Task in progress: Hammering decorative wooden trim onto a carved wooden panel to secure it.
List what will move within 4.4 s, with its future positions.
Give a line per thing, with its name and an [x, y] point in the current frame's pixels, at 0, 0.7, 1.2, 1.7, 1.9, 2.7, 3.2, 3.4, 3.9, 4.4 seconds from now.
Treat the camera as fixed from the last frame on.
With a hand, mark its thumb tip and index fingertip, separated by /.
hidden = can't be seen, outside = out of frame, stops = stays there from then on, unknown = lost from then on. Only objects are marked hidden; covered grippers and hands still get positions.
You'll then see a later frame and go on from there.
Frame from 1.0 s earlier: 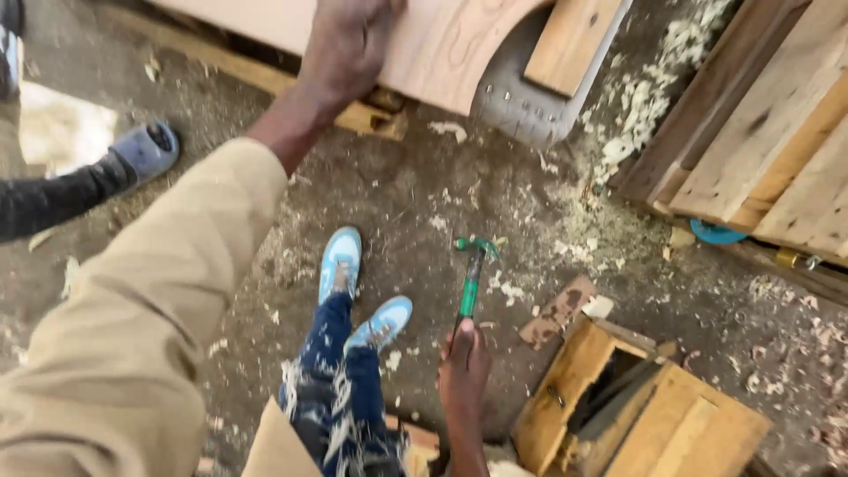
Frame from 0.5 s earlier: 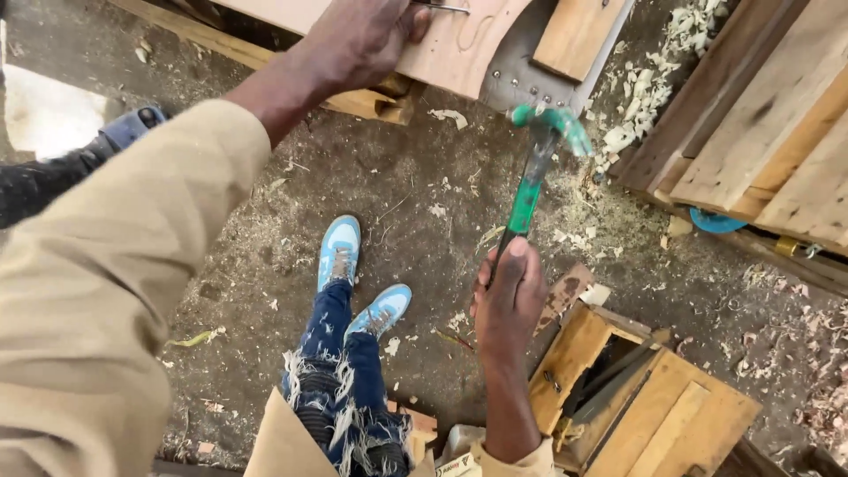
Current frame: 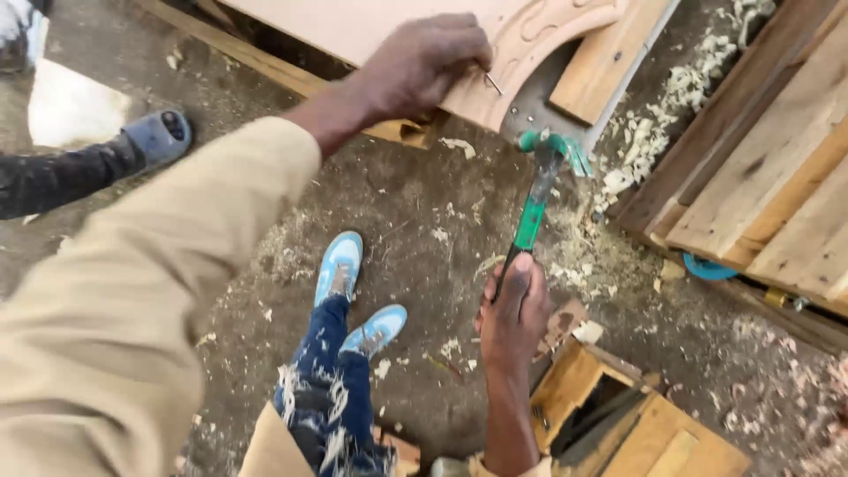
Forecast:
green-handled claw hammer: [531, 221] [530, 219] [811, 363] [529, 275] [530, 267] [506, 187] [774, 354] [499, 177] [502, 346] [592, 272]
small metal nail: [492, 82] [486, 123] [489, 112] [481, 65] [469, 90] [468, 98] [463, 98] [470, 91] hidden hidden
left hand: [456, 77]/[472, 86] [473, 88]/[474, 97] [474, 88]/[475, 98] [469, 60]/[470, 59] [443, 80]/[451, 83] [445, 95]/[452, 88] [438, 91]/[446, 84] [433, 106]/[447, 90] [469, 5]/[464, 6] [537, 29]/[536, 14]
right hand: [523, 273]/[491, 286] [519, 257]/[492, 266] [622, 307]/[573, 284] [532, 313]/[500, 330] [524, 305]/[494, 333] [492, 241]/[479, 248] [620, 333]/[581, 280] [493, 237]/[474, 268] [485, 313]/[486, 314] [558, 288]/[562, 275]

